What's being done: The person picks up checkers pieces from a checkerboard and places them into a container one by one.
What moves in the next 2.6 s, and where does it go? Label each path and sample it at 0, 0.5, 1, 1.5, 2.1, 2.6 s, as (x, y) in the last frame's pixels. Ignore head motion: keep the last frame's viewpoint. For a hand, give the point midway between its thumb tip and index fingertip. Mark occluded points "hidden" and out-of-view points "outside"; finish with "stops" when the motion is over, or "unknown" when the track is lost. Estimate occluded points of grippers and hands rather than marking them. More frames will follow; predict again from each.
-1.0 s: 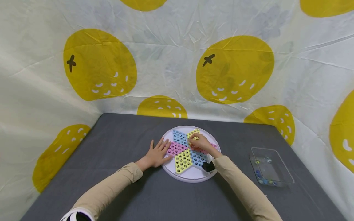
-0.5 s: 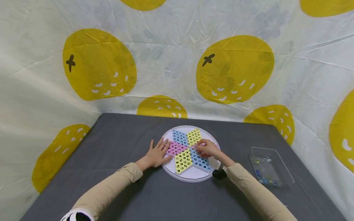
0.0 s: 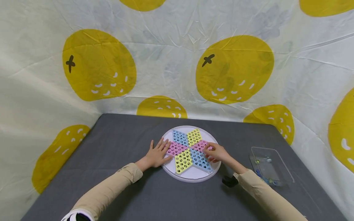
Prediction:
small glass checkers marble: (204, 150) (216, 154) (230, 155) (244, 155) (257, 157) (271, 161)
right hand: (208, 152) (219, 156) (234, 157) (247, 157) (262, 160) (274, 164)

